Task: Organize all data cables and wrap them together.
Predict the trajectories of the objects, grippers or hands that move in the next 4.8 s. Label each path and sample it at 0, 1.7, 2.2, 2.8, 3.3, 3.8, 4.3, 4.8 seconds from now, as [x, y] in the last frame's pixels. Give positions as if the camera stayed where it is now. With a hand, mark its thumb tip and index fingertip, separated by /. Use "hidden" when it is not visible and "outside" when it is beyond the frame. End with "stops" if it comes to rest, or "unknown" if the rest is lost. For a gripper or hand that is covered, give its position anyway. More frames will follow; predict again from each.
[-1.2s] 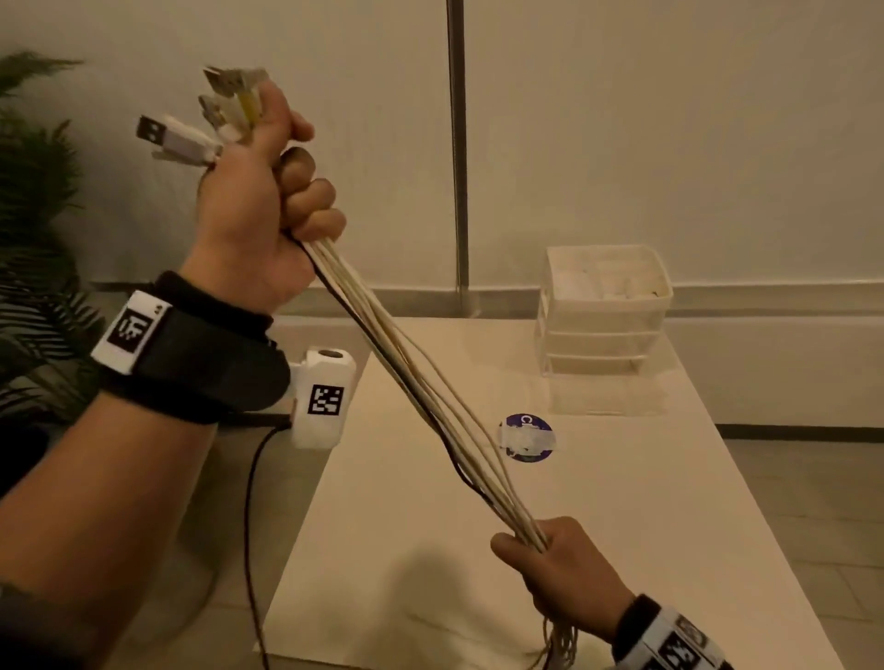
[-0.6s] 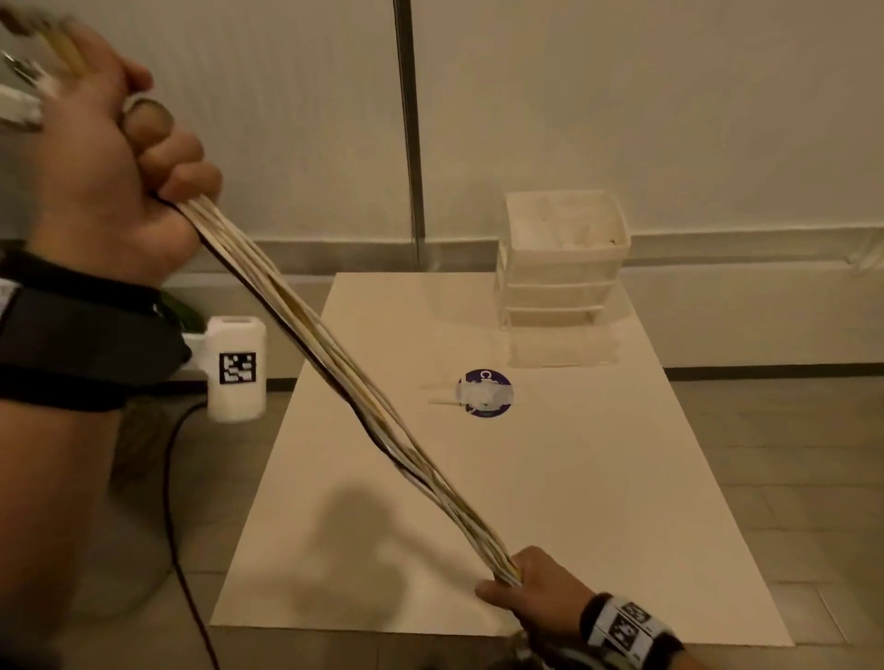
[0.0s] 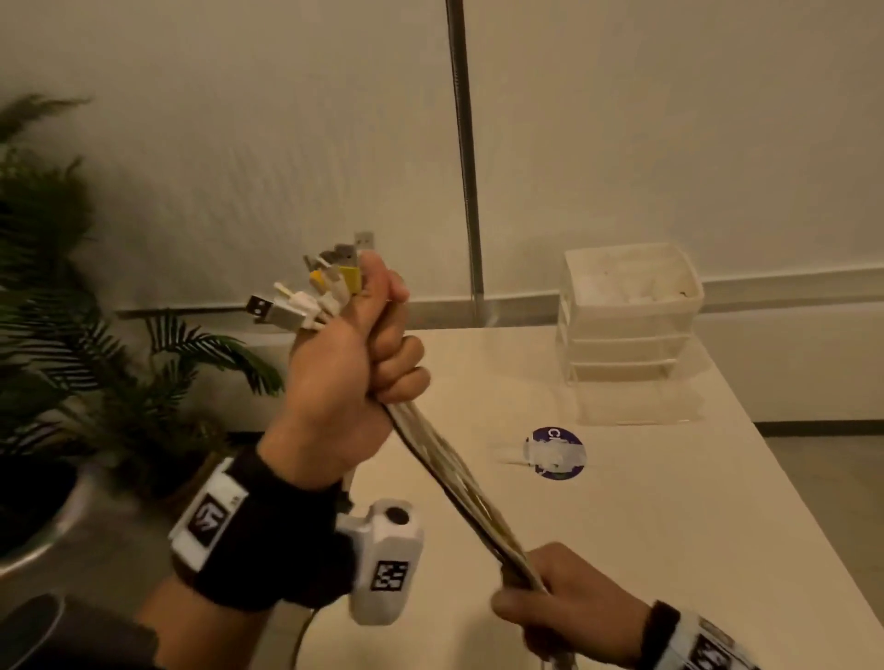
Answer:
bundle of white, yellow and black data cables: [435, 456] [539, 549] [534, 553] [506, 466] [477, 400] [472, 398] [482, 419] [501, 481]
right hand: [484, 600]/[535, 616] [526, 492]/[539, 413] [554, 525]/[527, 430] [490, 522]/[486, 471] [520, 546]/[478, 493] [548, 430]/[528, 416] [619, 460]/[602, 462] [651, 516]/[636, 530]

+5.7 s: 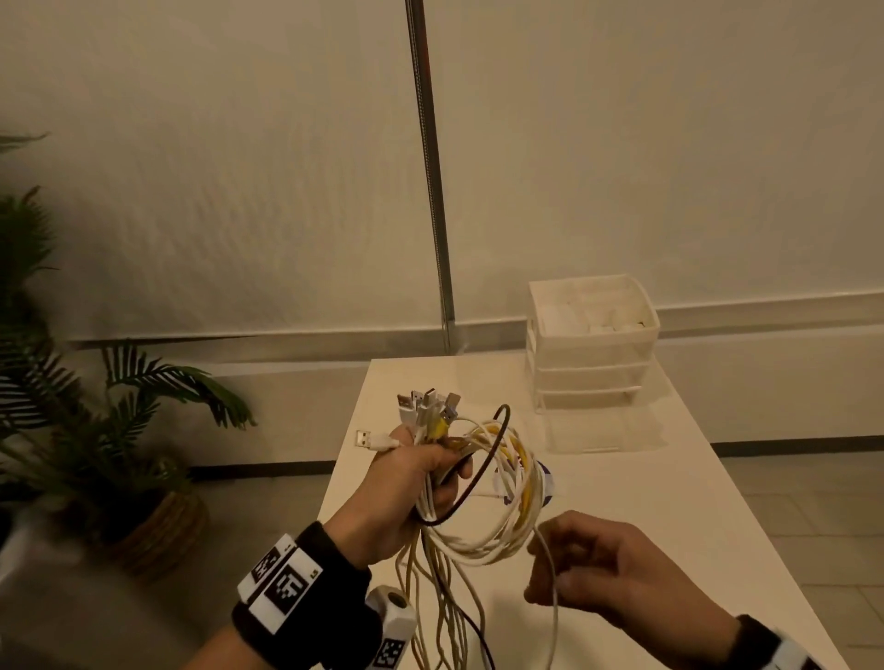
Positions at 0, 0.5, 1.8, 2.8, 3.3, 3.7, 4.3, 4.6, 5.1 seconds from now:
bundle of white, yellow and black data cables: [467, 490] [467, 464] [489, 443] [499, 476] [468, 466] [453, 416] [509, 483] [518, 522] [537, 504]
left hand: [460, 456]/[469, 457] [463, 438]/[458, 434] [482, 412]/[488, 421] [471, 434]/[503, 426] [396, 373]/[408, 381] [365, 321]/[374, 326] [539, 465]/[550, 439] [507, 515]/[553, 512] [546, 477]/[562, 454]
right hand: [563, 595]/[532, 559] [551, 525]/[557, 515] [510, 492]/[495, 474] [534, 426]/[533, 443] [563, 397]/[528, 405] [507, 469]/[480, 453] [545, 403]/[483, 408] unknown

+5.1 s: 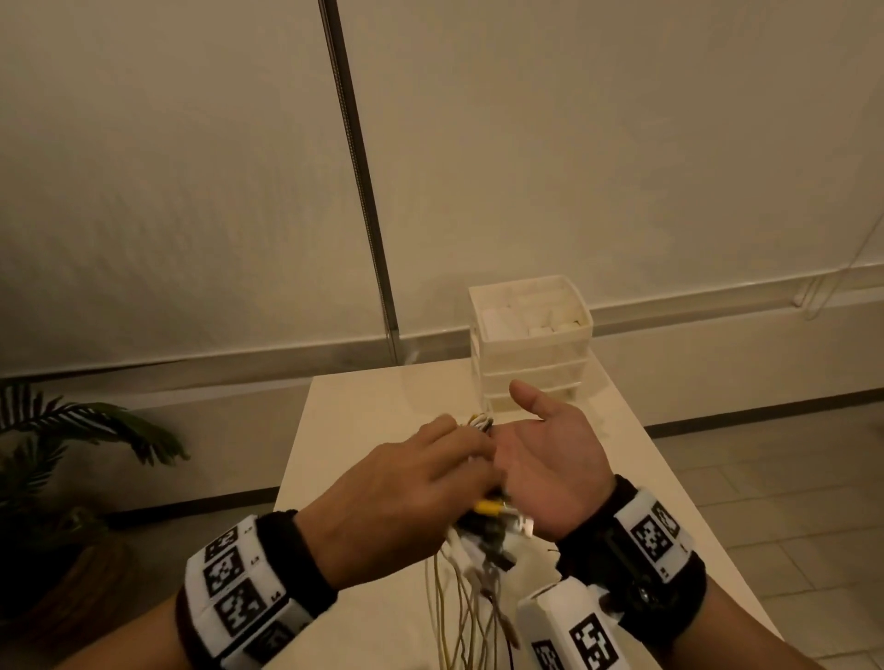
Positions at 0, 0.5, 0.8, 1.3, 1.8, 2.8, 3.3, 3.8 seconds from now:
bundle of white, yellow and black data cables: [477, 532] [406, 450] [393, 461] [371, 465] [370, 477] [432, 607] [428, 608] [369, 487]
left hand: [485, 501]/[499, 476] [401, 334]/[384, 372] [374, 337]/[361, 368] [356, 337]/[349, 357] [354, 293]/[317, 349] unknown

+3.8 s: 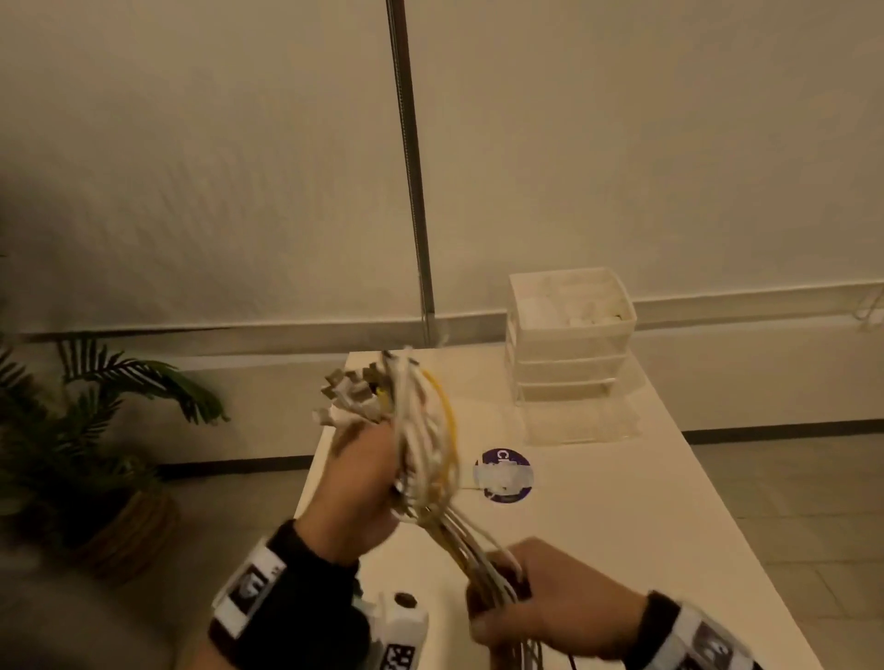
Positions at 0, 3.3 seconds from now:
bundle of white, yellow and black data cables: [417, 449] [463, 388]
left hand: [409, 420]/[425, 430] [442, 318]/[446, 313]
right hand: [467, 624]/[472, 606] [440, 519]/[456, 520]

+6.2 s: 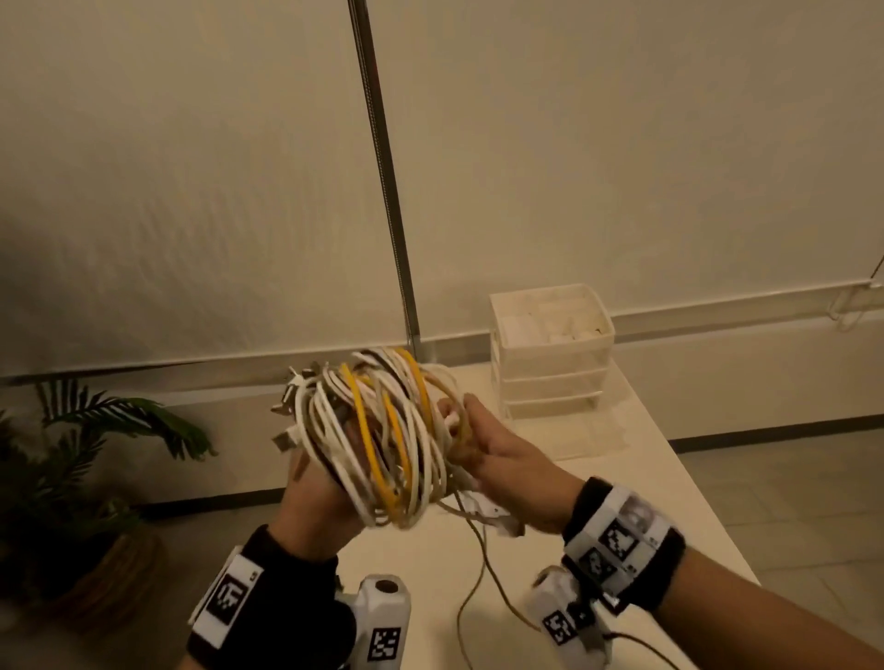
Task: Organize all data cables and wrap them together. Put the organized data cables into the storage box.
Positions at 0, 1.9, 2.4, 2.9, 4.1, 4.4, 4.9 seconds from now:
bundle of white, yellow and black data cables: [380, 435] [397, 488] [384, 461] [370, 434] [463, 454] [474, 497] [518, 565]
right hand: [431, 449]/[423, 425] [494, 507]/[487, 437] [499, 569]/[483, 526] [429, 600]/[441, 557] [468, 446]/[504, 385] [509, 458]/[494, 446] [544, 532]/[537, 522]

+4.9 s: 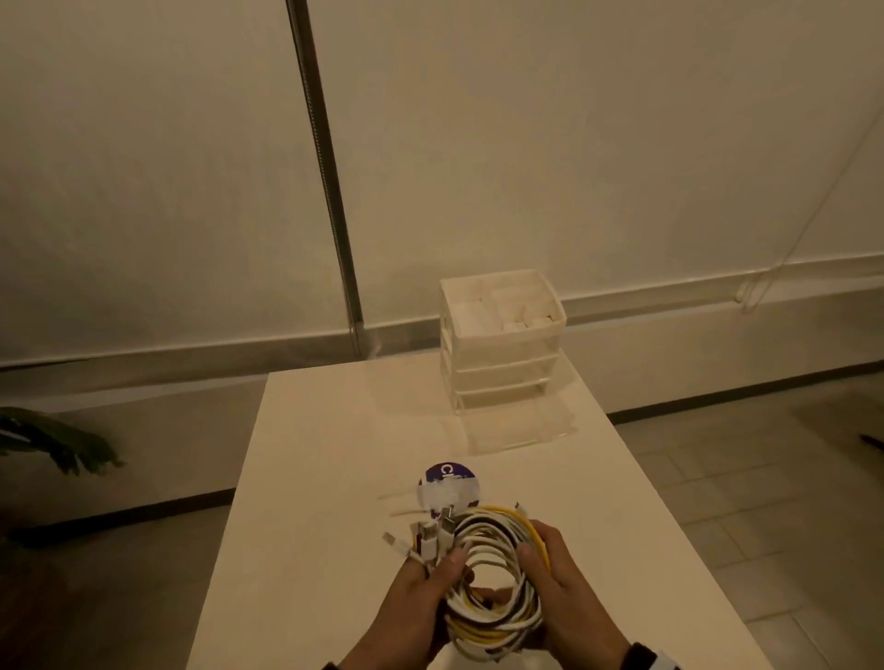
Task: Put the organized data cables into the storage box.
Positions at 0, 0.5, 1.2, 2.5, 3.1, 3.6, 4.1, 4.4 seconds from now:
bundle of white, yellow and black data cables: [490, 580] [543, 414] [517, 417] [512, 433] [508, 423] [512, 428] [513, 417] [510, 420]
left hand: [463, 554]/[474, 538] [531, 388]/[538, 391] [511, 401]/[516, 399] [493, 409]/[473, 411] [509, 412]/[486, 400] [503, 425]/[509, 408] [506, 415]/[495, 406] [476, 413]/[464, 382]
right hand: [516, 542]/[508, 530] [569, 386]/[556, 386] [529, 394]/[525, 390] [525, 406]/[521, 394] [528, 412]/[526, 395] [522, 411]/[526, 414] [540, 408]/[544, 400] [538, 384]/[542, 368]

